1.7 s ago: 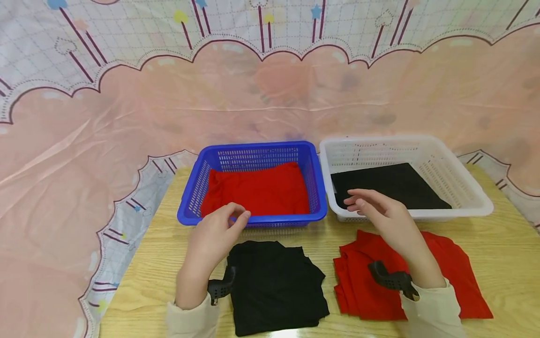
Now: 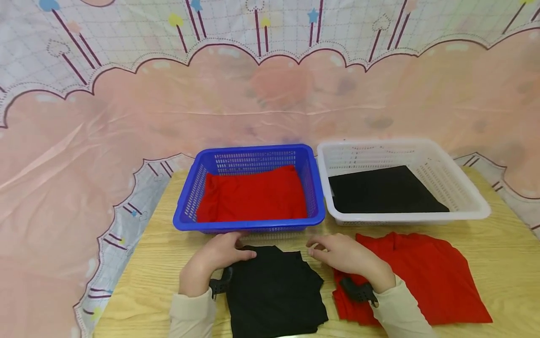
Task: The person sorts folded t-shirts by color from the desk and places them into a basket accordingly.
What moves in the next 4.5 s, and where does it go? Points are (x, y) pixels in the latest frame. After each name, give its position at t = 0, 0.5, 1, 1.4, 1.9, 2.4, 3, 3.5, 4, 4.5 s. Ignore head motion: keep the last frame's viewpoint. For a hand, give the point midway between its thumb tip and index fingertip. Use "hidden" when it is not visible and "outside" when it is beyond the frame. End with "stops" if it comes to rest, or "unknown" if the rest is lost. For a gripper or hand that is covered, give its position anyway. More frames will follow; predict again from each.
folded black t-shirt: (274, 291) (274, 291) (270, 289) (270, 288) (271, 286) (277, 283) (288, 268) (298, 241) (291, 219) (294, 209)
left hand: (248, 245) (249, 256) (246, 254) (247, 251) (243, 249) (246, 245) (240, 230) (251, 223) (238, 188) (255, 182)
right hand: (301, 249) (284, 255) (281, 251) (278, 264) (278, 259) (281, 250) (303, 230) (321, 214) (330, 207) (319, 200)

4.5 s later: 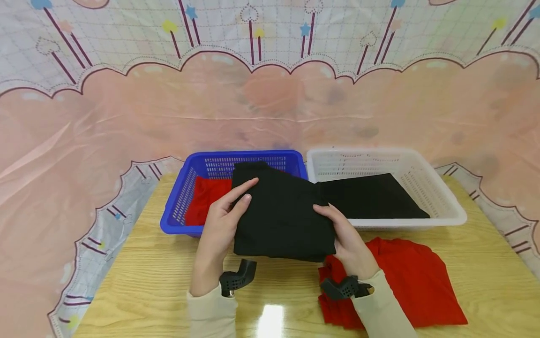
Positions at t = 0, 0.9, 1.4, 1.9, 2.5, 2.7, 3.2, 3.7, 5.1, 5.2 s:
folded black t-shirt: (284, 214) (305, 192) (318, 195) (342, 190) (347, 190) (350, 190) (368, 187) (371, 186) (369, 192) (369, 193)
left hand: (247, 187) (265, 173) (282, 176) (319, 191) (321, 191) (323, 190) (338, 188) (345, 189) (346, 193) (346, 194)
right hand: (308, 206) (338, 193) (341, 190) (366, 185) (366, 183) (371, 183) (384, 176) (388, 171) (375, 187) (374, 188)

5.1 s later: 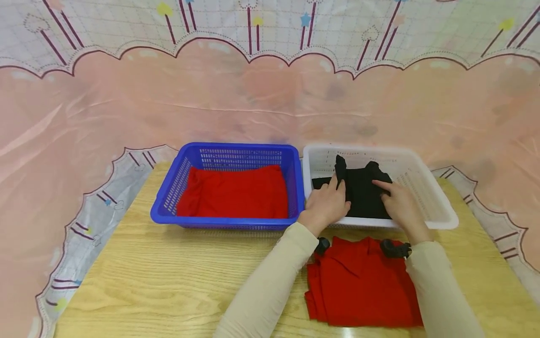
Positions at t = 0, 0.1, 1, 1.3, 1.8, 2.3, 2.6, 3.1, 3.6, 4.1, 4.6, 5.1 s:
folded black t-shirt: (364, 192) (365, 192) (360, 192) (361, 193) (353, 194) stops
folded red collared t-shirt: (367, 283) (367, 283) (367, 283) (367, 283) (367, 283) (367, 283) (367, 283) (367, 283) (367, 283) (367, 283) (362, 280) (347, 274)
left hand: (341, 191) (342, 192) (340, 194) (344, 195) (354, 205) (335, 228) (321, 234) (300, 245) (305, 256) (306, 267) (320, 261) (307, 245)
right hand: (371, 186) (370, 187) (372, 181) (374, 177) (379, 186) (397, 227) (400, 237) (403, 242) (406, 246) (418, 249) (397, 251) (390, 247)

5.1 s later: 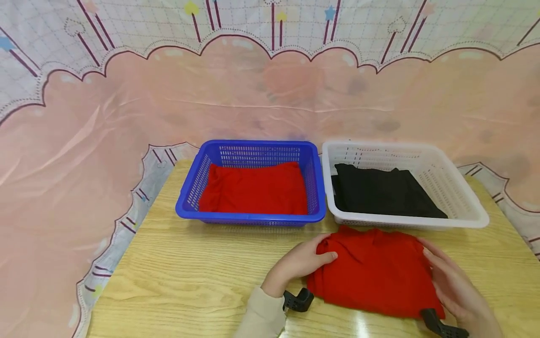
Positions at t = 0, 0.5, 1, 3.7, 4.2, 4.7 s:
folded red collared t-shirt: (376, 271) (372, 272) (371, 275) (325, 254) (315, 238) (317, 223)
left hand: (328, 243) (326, 247) (333, 248) (304, 216) (289, 203) (279, 192)
right hand: (415, 246) (406, 248) (395, 254) unknown

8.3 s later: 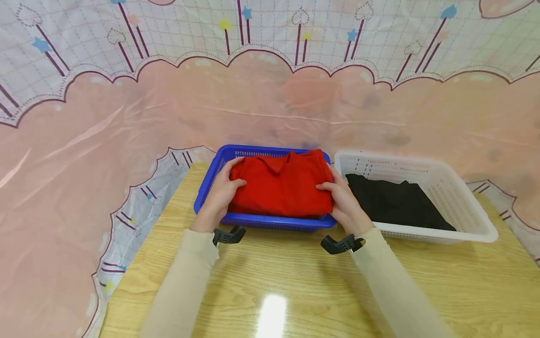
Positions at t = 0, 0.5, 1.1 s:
right hand: (313, 172) (302, 170) unknown

